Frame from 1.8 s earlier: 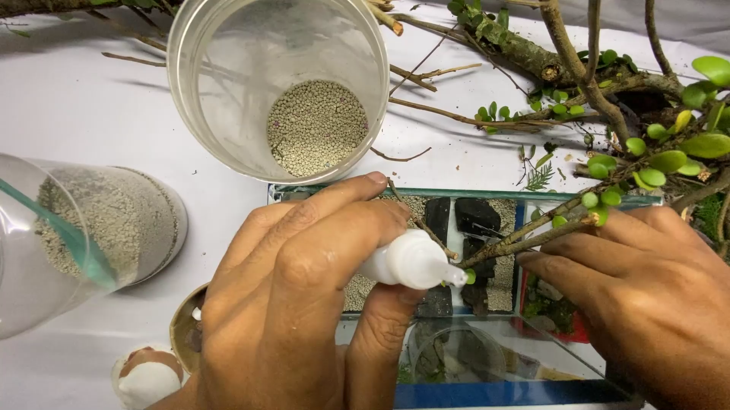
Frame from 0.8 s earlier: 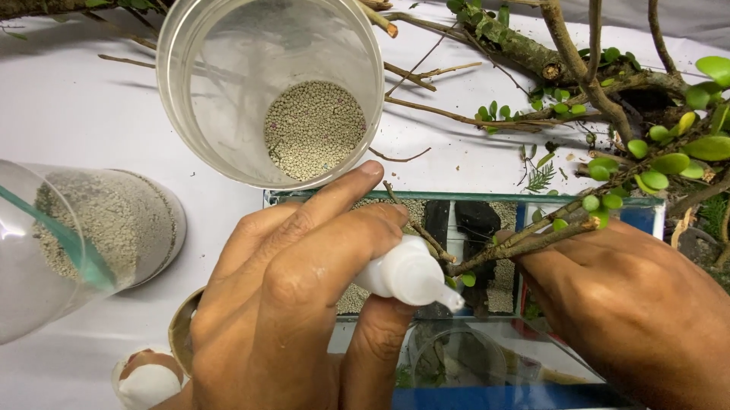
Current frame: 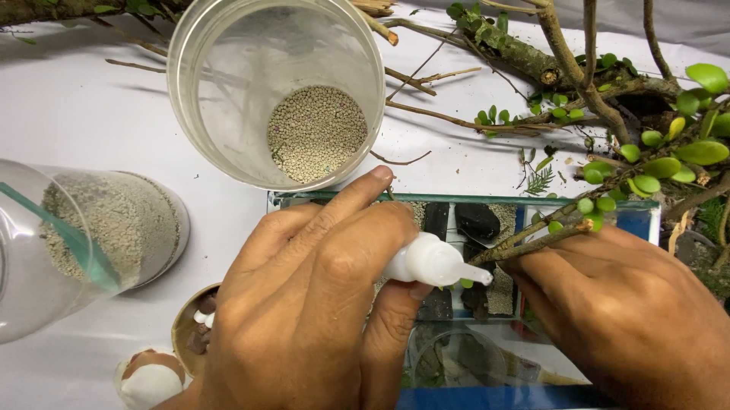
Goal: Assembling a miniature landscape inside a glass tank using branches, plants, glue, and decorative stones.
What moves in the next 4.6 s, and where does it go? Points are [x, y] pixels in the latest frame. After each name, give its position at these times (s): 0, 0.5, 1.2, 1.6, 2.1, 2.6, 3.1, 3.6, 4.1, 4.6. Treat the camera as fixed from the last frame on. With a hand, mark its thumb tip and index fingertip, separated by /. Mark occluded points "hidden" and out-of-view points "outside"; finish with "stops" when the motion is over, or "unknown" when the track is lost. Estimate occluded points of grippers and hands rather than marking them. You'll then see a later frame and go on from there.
left hand: [420, 260]/[413, 220] [419, 262]/[412, 223] [415, 255]/[409, 219] [418, 257]/[409, 218] [420, 254]/[408, 211] [415, 255]/[407, 211] [414, 252]/[409, 211] [410, 248]/[406, 208] [418, 250]/[409, 211] [416, 258]/[409, 211]
right hand: [516, 272]/[528, 284] [510, 276]/[542, 297] [531, 275]/[542, 299] [543, 269]/[547, 299] [545, 277]/[540, 302] [531, 282]/[542, 307] [526, 286]/[536, 302] [525, 280]/[540, 303] [525, 283]/[537, 304] [539, 282]/[521, 271]

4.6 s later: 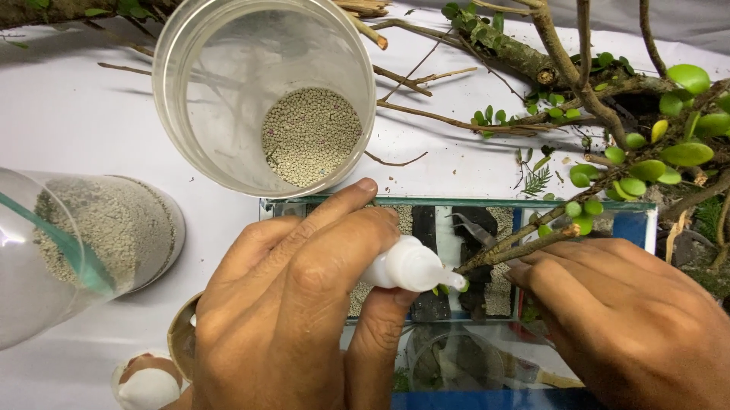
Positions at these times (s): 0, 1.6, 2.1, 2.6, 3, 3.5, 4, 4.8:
metal tweezers: [493, 246] [484, 318] [505, 315] [533, 275] [487, 243] [483, 242] stops
left hand: [402, 264]/[397, 214] [366, 266]/[377, 227] [352, 262]/[365, 223] [388, 261]/[394, 223] [383, 267]/[393, 220] [391, 258]/[391, 220] [388, 258]/[391, 218] [377, 261]/[385, 216]
right hand: [534, 283]/[516, 272] [500, 330]/[528, 344] [517, 329]/[527, 347] [536, 293]/[553, 300] [503, 273]/[524, 285] [512, 275]/[513, 284] [519, 269]/[539, 298] [519, 270]/[504, 273]

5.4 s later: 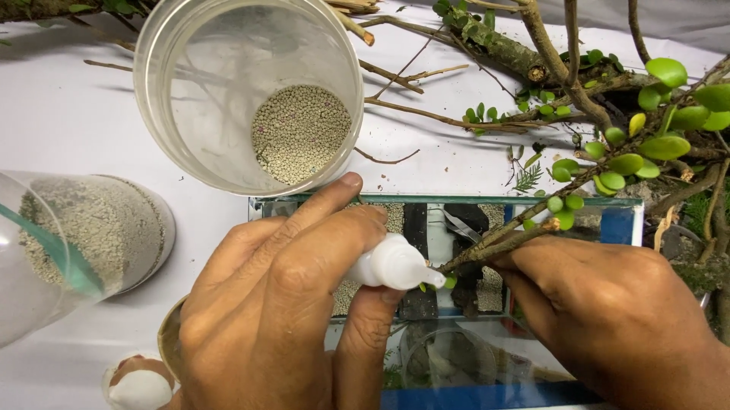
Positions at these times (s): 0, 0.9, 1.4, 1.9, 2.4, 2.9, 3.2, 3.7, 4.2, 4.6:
small white glue bottle: [390, 263] [391, 263] [395, 263] [386, 266] [365, 257] outside outside [353, 402] [348, 398] [347, 390]
metal tweezers: [472, 237] [472, 239] [484, 262] [562, 294] [636, 380] outside [568, 382] [545, 370] [543, 375] [554, 389]
left hand: [385, 254]/[381, 211] [384, 265]/[381, 216] [378, 261]/[376, 219] [390, 276]/[378, 238] [384, 287]/[359, 236] outside outside outside/[356, 395] [355, 402]/[350, 393] [358, 399]/[349, 379]
right hand: [508, 270]/[509, 277] [505, 273]/[513, 279] [498, 270]/[508, 271] [567, 323]/[585, 317] outside outside [597, 403]/[602, 401] [574, 390]/[579, 387] [563, 393]/[570, 388] outside/[586, 405]

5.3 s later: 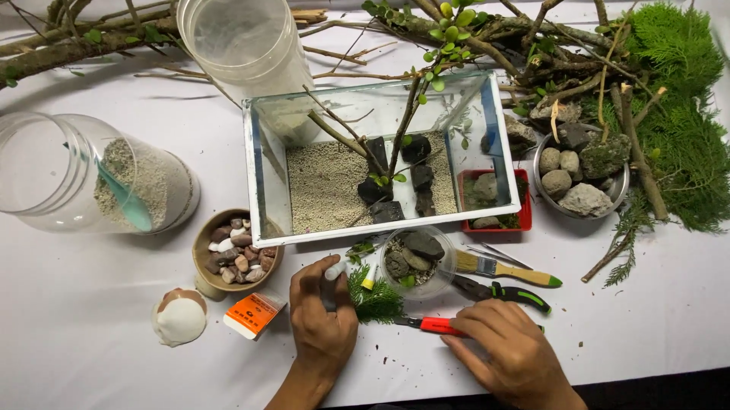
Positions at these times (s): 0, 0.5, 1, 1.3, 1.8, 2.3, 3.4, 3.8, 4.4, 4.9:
black and green pliers: [495, 294] [495, 294] [495, 294] [495, 294] [495, 294] [495, 294] [495, 294] [495, 299] [493, 300] [507, 351]
red utility knife: [443, 326] [436, 320] [430, 311] [440, 326] stops
tiny round-leafed sprig: [408, 281] [408, 281] [408, 281] [408, 281] [415, 282] [423, 282] [385, 332] [385, 331] [390, 349] [390, 345]
left hand: [340, 280]/[332, 265] [351, 288]/[324, 263] [385, 314]/[369, 306] [386, 309]/[374, 302] [383, 307]/[370, 298] [390, 319]/[369, 306] [374, 328]/[357, 317] [371, 330]/[346, 316] [386, 352]/[352, 350] [386, 353]/[345, 371]
right hand: [445, 340]/[453, 324] [439, 333]/[442, 325] [434, 332]/[438, 318] [428, 290]/[430, 285] [418, 277]/[426, 283] [425, 280]/[424, 264] [494, 290]/[497, 284] [490, 326]/[503, 310] [494, 324]/[513, 313] [517, 372]/[484, 361]

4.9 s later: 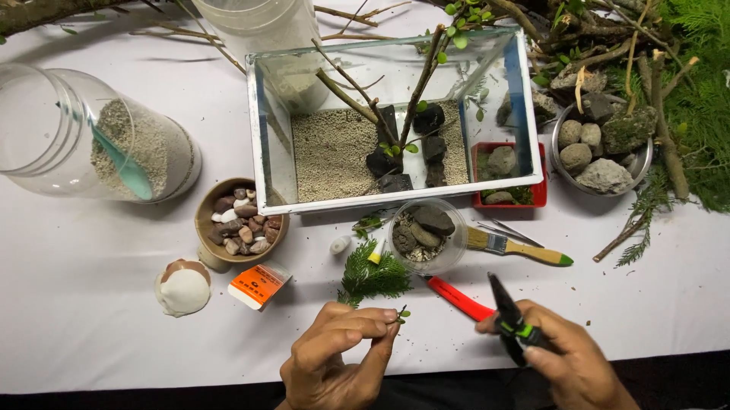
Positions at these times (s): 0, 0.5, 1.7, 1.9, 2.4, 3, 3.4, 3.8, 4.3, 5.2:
black and green pliers: [516, 327] [458, 353] [439, 349] [444, 347] [438, 345] [442, 341] [442, 343] [443, 344] [437, 337] [430, 334]
left hand: [396, 323]/[355, 340] [398, 326]/[363, 338] [399, 326]/[370, 333] [398, 324]/[372, 332] [400, 321]/[379, 323] [401, 315]/[376, 302] [398, 315]/[371, 299] [400, 315]/[375, 299] [402, 312]/[376, 297] [394, 307]/[367, 304]
right hand: [527, 347]/[492, 335] [461, 372]/[454, 367] [436, 370]/[417, 353] [440, 367]/[436, 370] [436, 370]/[419, 349] [436, 365]/[433, 340] [436, 362]/[436, 345] [439, 360]/[439, 356] [434, 353]/[431, 348] [432, 352]/[415, 334]

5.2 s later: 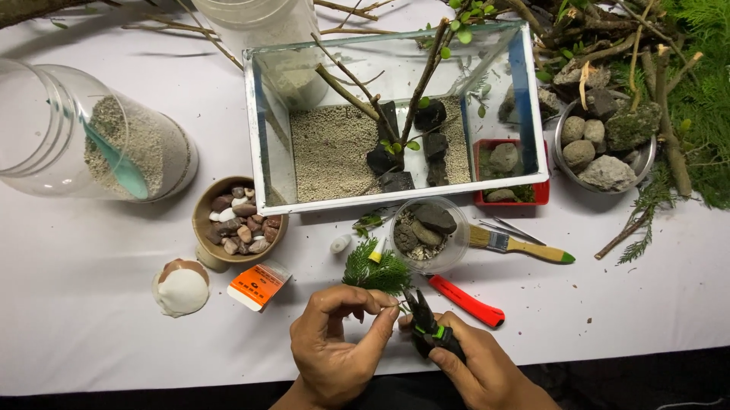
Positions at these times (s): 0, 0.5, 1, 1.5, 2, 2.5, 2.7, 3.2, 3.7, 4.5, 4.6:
black and green pliers: [431, 334] [430, 336] [433, 339] [442, 332] [443, 336] [449, 324] [464, 324] [452, 334] [447, 326] [457, 330] [455, 329]
tiny round-leafed sprig: [403, 307] [397, 303] [397, 306] [401, 305] [400, 309] [397, 309] [392, 307] [396, 317] [404, 311] [418, 327] [418, 326]
left hand: [394, 307]/[367, 304] [388, 307]/[360, 303] [389, 306]/[362, 308] [388, 307]/[363, 306] [389, 310]/[363, 308] [388, 306]/[361, 306] [385, 307]/[357, 306] [387, 310]/[365, 298] [398, 309]/[372, 295] [411, 316]/[396, 308] [412, 316]/[397, 308]
right hand: [433, 351]/[415, 333] [431, 352]/[407, 321] [432, 352]/[418, 338] [447, 341]/[436, 339] [446, 351]/[427, 329] [455, 335]/[439, 331] [466, 337]/[450, 327] [459, 340]/[440, 348] [448, 334]/[442, 345] [425, 328]/[454, 340] [425, 329]/[452, 340]

